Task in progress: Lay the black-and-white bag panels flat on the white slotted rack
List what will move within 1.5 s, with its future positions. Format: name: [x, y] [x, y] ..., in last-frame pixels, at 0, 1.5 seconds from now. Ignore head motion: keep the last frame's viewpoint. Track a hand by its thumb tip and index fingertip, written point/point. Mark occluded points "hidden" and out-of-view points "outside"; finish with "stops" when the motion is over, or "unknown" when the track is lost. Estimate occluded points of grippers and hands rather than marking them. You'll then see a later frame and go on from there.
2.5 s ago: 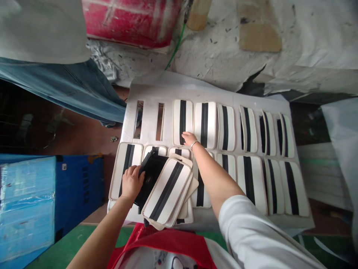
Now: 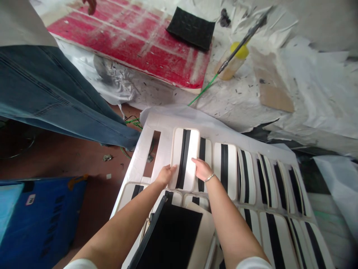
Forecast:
white bag panel with black center stripe: [185, 159] [177, 156]
left hand: [176, 164]/[177, 170] [156, 177]/[150, 182]
right hand: [191, 158]/[191, 159] [173, 150]/[179, 141]

